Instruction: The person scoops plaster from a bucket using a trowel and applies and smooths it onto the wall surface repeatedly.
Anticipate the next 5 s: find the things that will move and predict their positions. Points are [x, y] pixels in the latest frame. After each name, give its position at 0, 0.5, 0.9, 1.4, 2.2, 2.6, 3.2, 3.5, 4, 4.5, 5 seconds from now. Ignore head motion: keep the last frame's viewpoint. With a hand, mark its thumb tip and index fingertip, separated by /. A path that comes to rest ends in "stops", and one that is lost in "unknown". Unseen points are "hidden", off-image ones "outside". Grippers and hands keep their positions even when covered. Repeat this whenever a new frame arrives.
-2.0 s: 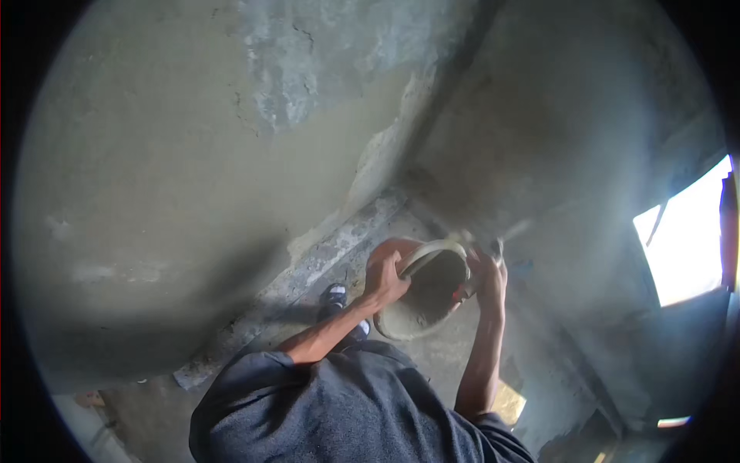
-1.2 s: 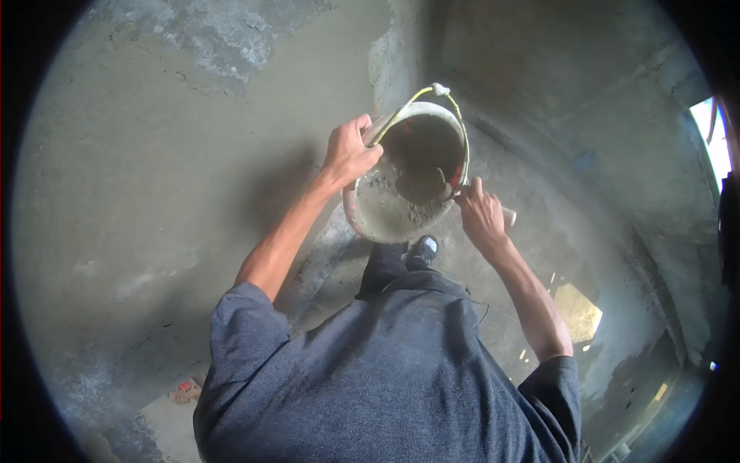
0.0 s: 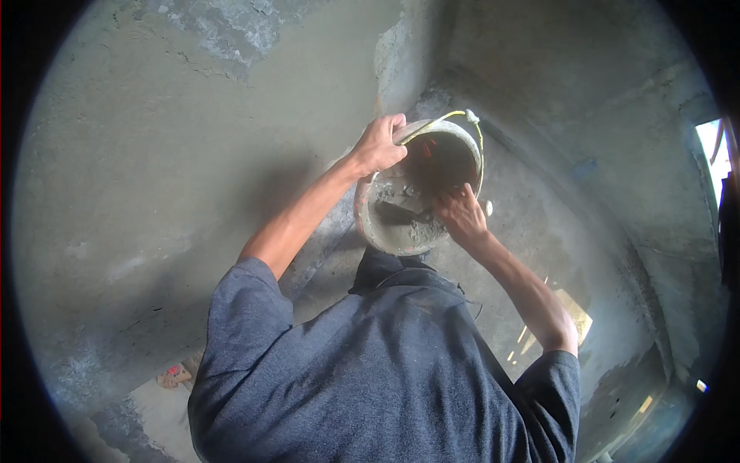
plaster bucket with yellow handle: [416, 186] [404, 186] [409, 184] [411, 178] [393, 200] [400, 191] [399, 195] [395, 199] [391, 202] stops
metal trowel with wooden handle: [423, 215] [421, 222] [419, 228] [428, 215] [400, 89] [361, 65] [369, 53] [390, 60] [376, 77] [378, 53] [387, 74]
left hand: [400, 146]/[391, 137] [377, 158]/[381, 113] [382, 157]/[390, 108] [370, 177]/[362, 134] [372, 206]/[361, 190] [377, 203]/[367, 190] [374, 197]/[366, 190] [367, 216]/[366, 197] [365, 219]/[362, 206] [362, 218]/[358, 203] [359, 220]/[354, 205]
right hand: [446, 209]/[443, 202] [442, 217]/[439, 211] [439, 224]/[436, 216] [437, 240]/[440, 229] [393, 113]/[401, 103] [356, 91]/[373, 76] [358, 81]/[377, 63] [380, 79]/[396, 71] [365, 96]/[377, 87] [373, 77]/[387, 62] [378, 95]/[392, 83]

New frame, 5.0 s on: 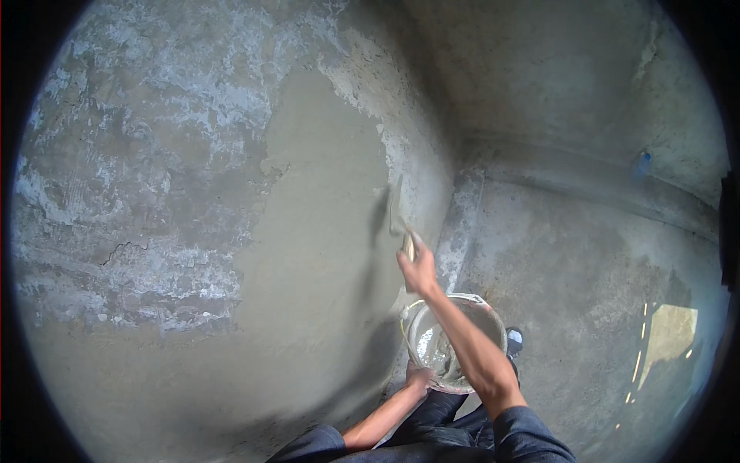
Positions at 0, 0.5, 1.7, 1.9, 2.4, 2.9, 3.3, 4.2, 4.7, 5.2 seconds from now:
plaster bucket with yellow handle: [457, 344] [456, 344] [461, 343] [461, 340] [463, 340] [482, 345] [510, 357] [546, 368] [535, 365] [469, 366]
metal trowel with wooden handle: [400, 222] [380, 193] [373, 197] [310, 193] [523, 276] [571, 310] [598, 311] [642, 284] [628, 268] [580, 332]
left hand: [432, 374]/[423, 357] [433, 374]/[425, 358] [433, 371]/[424, 355] [434, 367]/[424, 351] [425, 367]/[424, 345] [421, 357]/[408, 336] [456, 353]/[447, 338] [494, 330]/[495, 305] [491, 349]/[493, 333] [462, 332]/[452, 318]
right hand: [400, 253]/[411, 228] [381, 228]/[392, 201] [366, 233]/[377, 209] [322, 235]/[336, 198] [519, 312]/[529, 301] [563, 336]/[564, 323] [583, 347]/[594, 328] [633, 329]/[640, 318] [621, 298]/[623, 293] [579, 369]/[586, 357]

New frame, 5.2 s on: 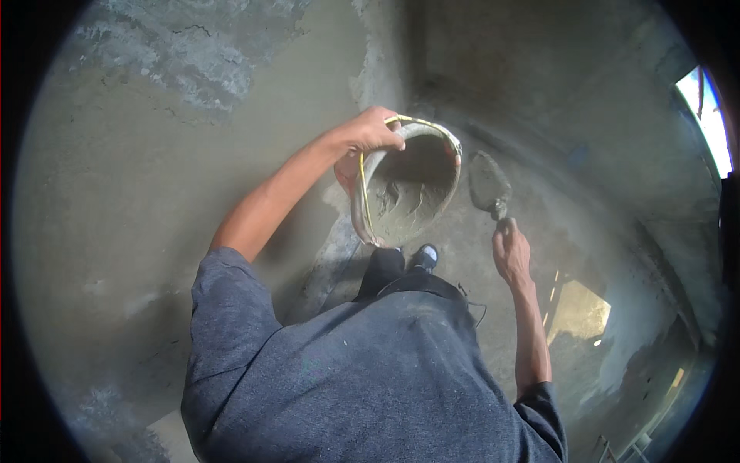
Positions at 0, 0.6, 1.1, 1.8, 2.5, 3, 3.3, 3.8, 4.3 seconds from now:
plaster bucket with yellow handle: [404, 183] [385, 178] [388, 176] [387, 186] [391, 197] [390, 230] [401, 228] [389, 225] [387, 222]
metal trowel with wooden handle: [495, 199] [443, 208] [433, 192] [394, 219] [449, 200] [379, 125] [362, 119] [335, 119] [323, 103]
left hand: [402, 147]/[395, 138] [390, 140]/[392, 132] [395, 138]/[397, 131] [399, 144]/[401, 136] [380, 191]/[375, 175] [371, 227]/[366, 220] [379, 235]/[371, 236] [372, 238]/[363, 230] [367, 240]/[363, 232]
right hand: [496, 233]/[502, 225] [467, 211]/[470, 199] [454, 192]/[453, 188] [416, 224]/[420, 217] [458, 221]/[456, 231] [379, 144]/[378, 150] [357, 134]/[364, 137] [329, 142]/[345, 134] [323, 130]/[337, 116]

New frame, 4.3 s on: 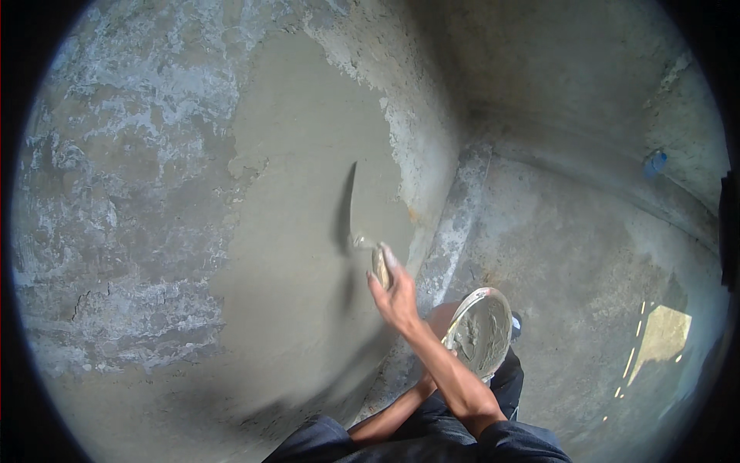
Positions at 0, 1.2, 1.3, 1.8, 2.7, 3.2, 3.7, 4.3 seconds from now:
metal trowel with wooden handle: [368, 229] [342, 217] [368, 226] [346, 240] [303, 242] [301, 253] [316, 241] [360, 292]
right hand: [379, 273]/[393, 243] [357, 267]/[370, 225] [375, 270]/[388, 235] [358, 286]/[376, 249] [326, 291]/[334, 248] [332, 308]/[339, 269] [339, 291]/[350, 254] [363, 324]/[370, 298]

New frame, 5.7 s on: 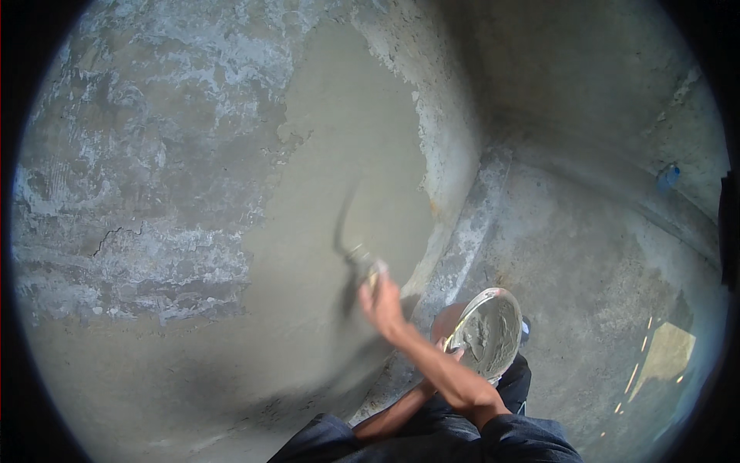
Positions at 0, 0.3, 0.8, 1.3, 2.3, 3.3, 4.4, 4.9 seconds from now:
plaster bucket with yellow handle: [481, 335] [469, 334] [471, 336] [462, 331] [472, 333] [465, 331] [472, 334] [485, 326]
metal trowel with wooden handle: [361, 243] [369, 247] [309, 268] [347, 241] [379, 233] [297, 273] [237, 282] [353, 193]
right hand: [354, 289]/[365, 265] [366, 279]/[376, 259] [336, 297]/[343, 271] [360, 277]/[369, 257] [372, 263]/[383, 250] [321, 311]/[328, 282] [293, 320]/[294, 288] [346, 227]/[363, 205]

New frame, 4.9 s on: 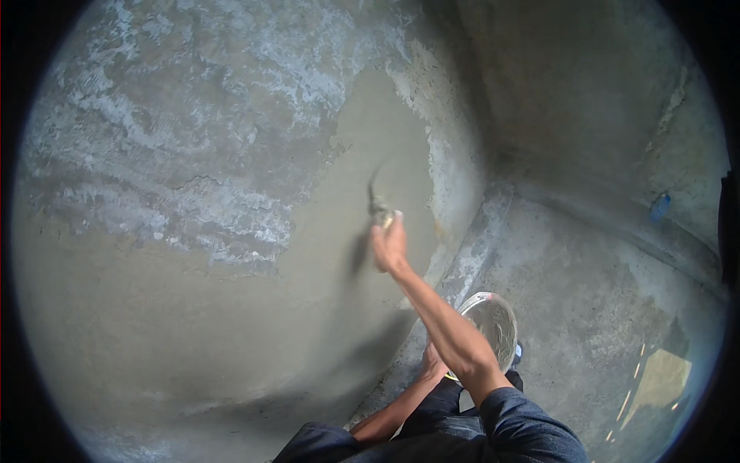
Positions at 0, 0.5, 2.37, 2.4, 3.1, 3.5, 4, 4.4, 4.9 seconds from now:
plaster bucket with yellow handle: [483, 333] [485, 340] [456, 392] [455, 391] [462, 375] [465, 375] [467, 384] [459, 391] [473, 380]
metal trowel with wooden handle: [383, 203] [375, 195] [517, 355] [517, 353] [474, 371] [489, 364] [530, 363] [476, 392] [495, 368]
left hand: [456, 340]/[445, 332] [460, 345]/[446, 339] [441, 348]/[434, 335] [439, 348]/[433, 334] [442, 332]/[436, 320] [442, 337]/[437, 324] [448, 342]/[436, 327] stops
right hand: [374, 228]/[389, 213] [371, 203]/[381, 199] [542, 355]/[535, 343] [541, 354]/[535, 343] [508, 367]/[504, 356] [526, 359]/[520, 345] [559, 365]/[557, 351] [506, 404]/[504, 390] [526, 376]/[522, 361]

